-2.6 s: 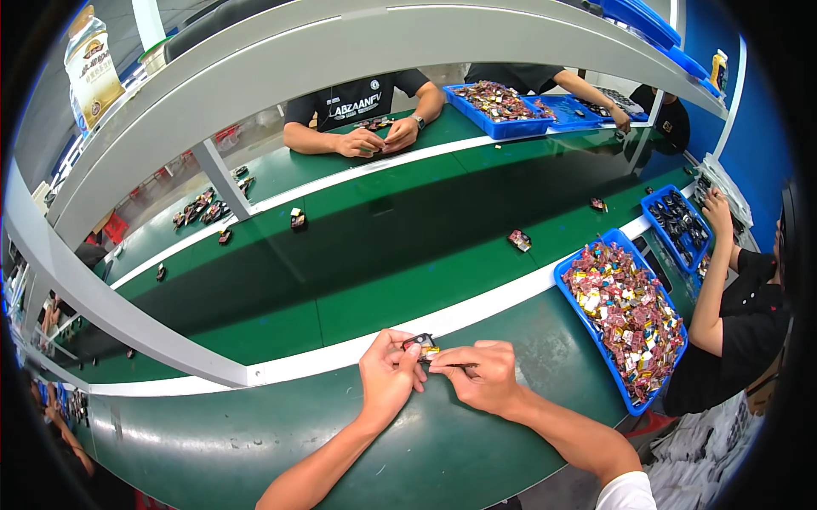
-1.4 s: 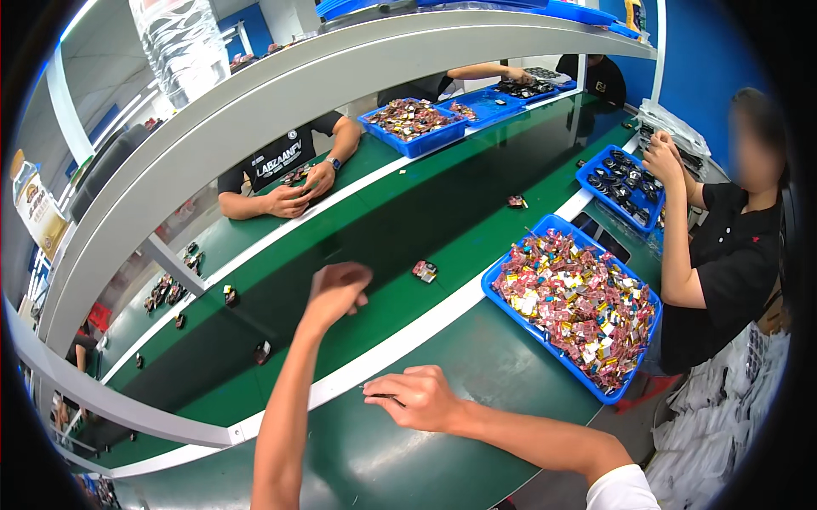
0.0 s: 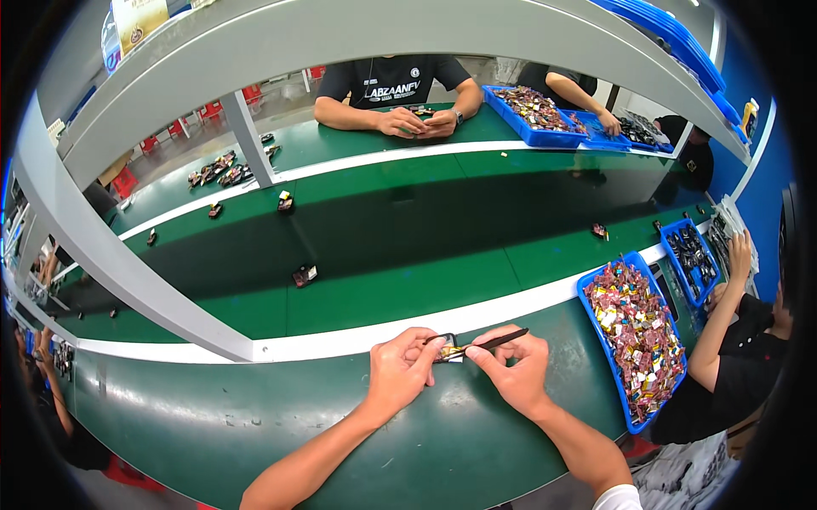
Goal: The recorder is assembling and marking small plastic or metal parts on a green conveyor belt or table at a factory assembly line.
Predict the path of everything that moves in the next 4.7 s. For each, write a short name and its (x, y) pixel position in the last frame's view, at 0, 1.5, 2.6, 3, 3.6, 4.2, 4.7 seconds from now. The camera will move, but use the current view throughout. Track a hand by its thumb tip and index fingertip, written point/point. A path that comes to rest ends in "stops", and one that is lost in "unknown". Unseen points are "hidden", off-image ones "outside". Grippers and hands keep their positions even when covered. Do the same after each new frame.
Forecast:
black tweezers: (493, 342) (492, 336) (490, 347) (490, 345) (486, 360) (476, 375) (479, 357)
small black casing with circuit board: (443, 348) (448, 348) (448, 354) (445, 351) (446, 349) (443, 350) (363, 276)
left hand: (441, 342)/(439, 339) (441, 342)/(448, 336) (439, 346)/(451, 337) (437, 344)/(448, 338) (442, 346)/(449, 336) (442, 350)/(445, 340) (359, 273)/(356, 266)
right hand: (472, 348)/(480, 343) (477, 345)/(479, 338) (468, 355)/(473, 351) (470, 355)/(474, 347) (465, 363)/(471, 363) (458, 370)/(457, 372) (463, 352)/(469, 351)

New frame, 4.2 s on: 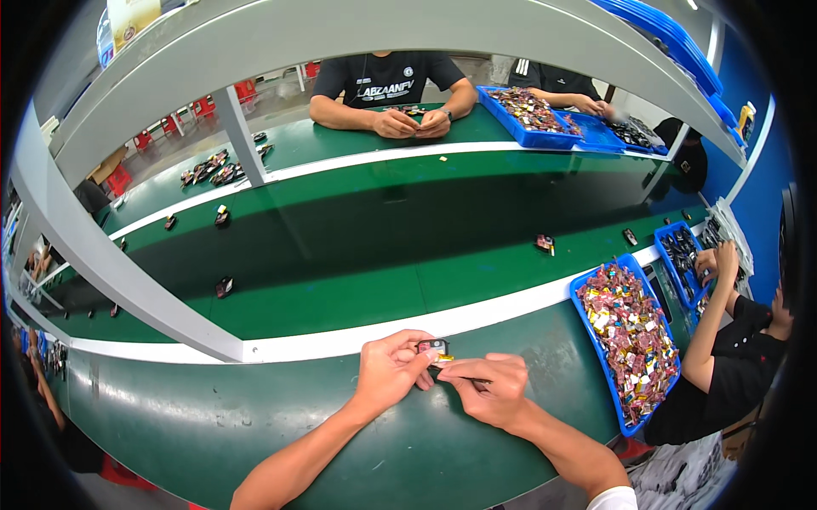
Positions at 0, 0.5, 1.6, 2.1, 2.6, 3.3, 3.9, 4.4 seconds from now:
black tweezers: (467, 377) (470, 359) (456, 363) (477, 343) (473, 346) (479, 346) (476, 343) (492, 331)
small black casing with circuit board: (434, 352) (352, 277) (291, 277) stops
small black casing with circuit board: (545, 244) (545, 244) (502, 248) (437, 342) (434, 347) (429, 344) stops
left hand: (433, 352)/(436, 341) (349, 274)/(346, 266) (487, 241)/(480, 245) (425, 335)/(425, 330) (430, 338)/(428, 334) (422, 336)/(421, 332) stops
right hand: (449, 372)/(448, 374) (454, 354)/(460, 353) (440, 363)/(446, 357) (459, 351)/(464, 343) (457, 350)/(464, 342) (461, 352)/(467, 343) (460, 347)/(465, 341) (475, 338)/(481, 326)

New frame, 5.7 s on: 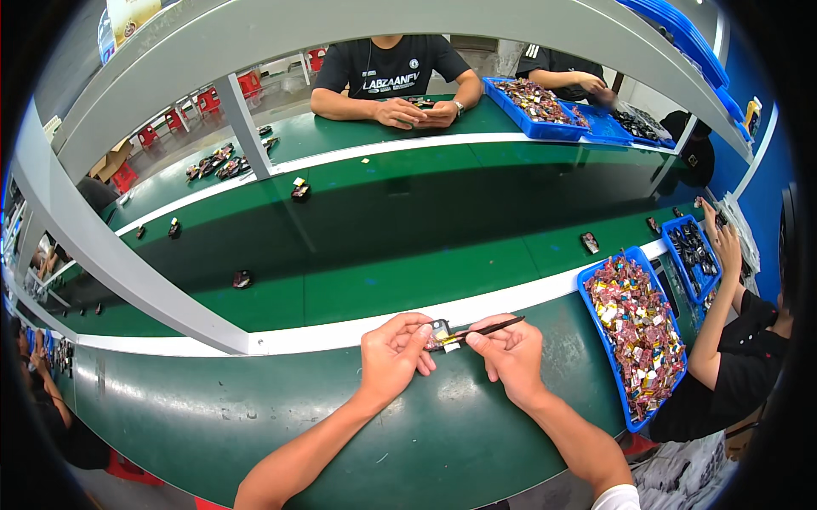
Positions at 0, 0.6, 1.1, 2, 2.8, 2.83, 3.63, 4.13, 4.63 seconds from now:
black tweezers: (486, 329) (491, 335) (485, 336) (490, 332) (487, 346) (488, 347) (489, 347) (481, 359) (473, 354)
right hand: (472, 337)/(474, 328) (470, 344)/(475, 336) (465, 343)/(470, 336) (470, 341)/(473, 334) (466, 348)/(469, 350) (466, 348)/(470, 349) (465, 351)/(475, 358) (462, 357)/(464, 357) (458, 351)/(464, 349)

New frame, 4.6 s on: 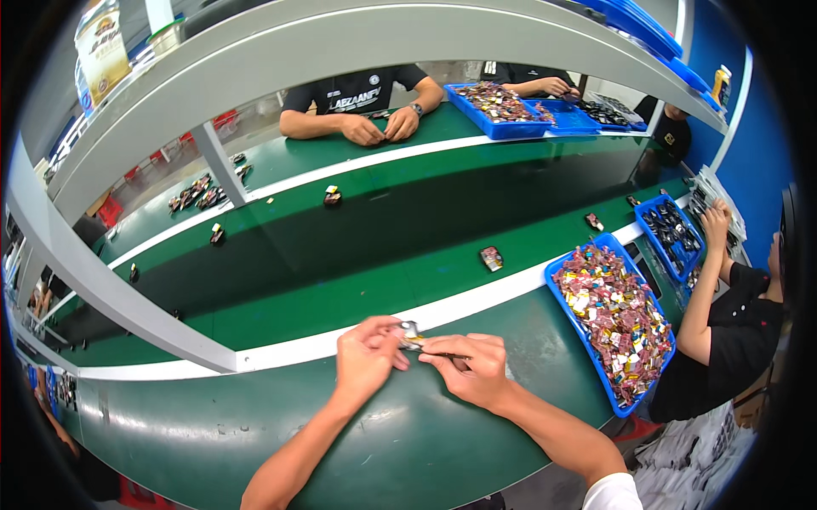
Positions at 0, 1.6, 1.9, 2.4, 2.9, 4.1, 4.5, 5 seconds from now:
black tweezers: (442, 354) (452, 331) (463, 329) (457, 331) (464, 324) (463, 330) stops
small black casing with circuit board: (406, 335) (212, 298) stops
small black casing with circuit board: (492, 259) (425, 327) (416, 333) (408, 334) (411, 334) (411, 336) (413, 337) (405, 334)
left hand: (396, 330)/(398, 323) (414, 315)/(415, 311) (412, 327)/(413, 323) (412, 327)/(414, 323) (416, 330)/(418, 324) (414, 331)/(423, 323) (416, 333)/(423, 325) (409, 328)/(418, 322)
right hand: (428, 353)/(432, 350) (431, 341)/(436, 335) (445, 335)/(451, 329) (440, 336)/(447, 330) (447, 333)/(449, 327) (442, 338)/(446, 333) stops

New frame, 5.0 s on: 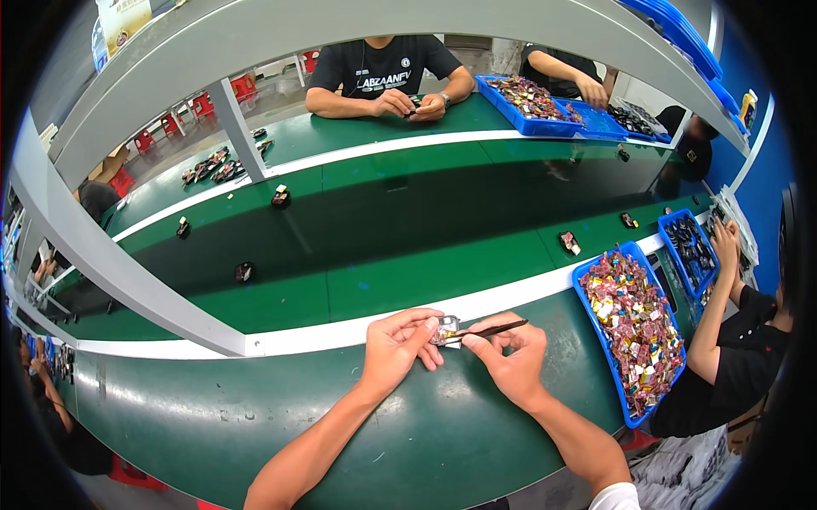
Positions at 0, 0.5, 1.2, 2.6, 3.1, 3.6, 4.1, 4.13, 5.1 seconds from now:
black tweezers: (490, 330) (486, 341) (485, 342) (480, 336) (465, 350) (464, 347) (479, 329) (482, 327) (490, 319)
small black casing with circuit board: (446, 330) (445, 332) hidden (397, 291) (294, 260) stops
small black casing with circuit board: (569, 242) (569, 242) (569, 242) (569, 242) (569, 242) (552, 255) (470, 328) (469, 331) (434, 323)
right hand: (468, 336)/(472, 331) (463, 344)/(473, 350) (463, 343)/(467, 342) (463, 338)/(471, 334) (448, 347)/(456, 341) (451, 346)/(459, 340) (462, 337)/(468, 330) (464, 335)/(470, 328) (473, 327)/(477, 318)

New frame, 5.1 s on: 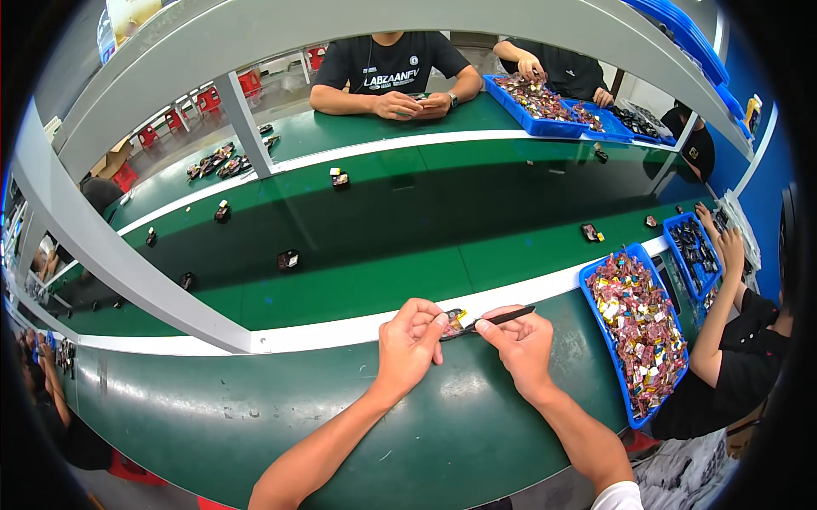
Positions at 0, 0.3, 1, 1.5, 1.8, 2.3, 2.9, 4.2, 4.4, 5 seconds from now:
black tweezers: (498, 319) (499, 319) (500, 319) (501, 318) (501, 318) (506, 319) (502, 334) (494, 339) (493, 346) (484, 351)
right hand: (481, 326)/(485, 317) (480, 327)/(484, 320) (481, 327)/(483, 321) (481, 328)/(483, 321) (482, 327)/(484, 320) (485, 326)/(490, 318) (478, 337)/(485, 333) (473, 341)/(481, 346) (471, 344)/(475, 342) (463, 348)/(466, 347)

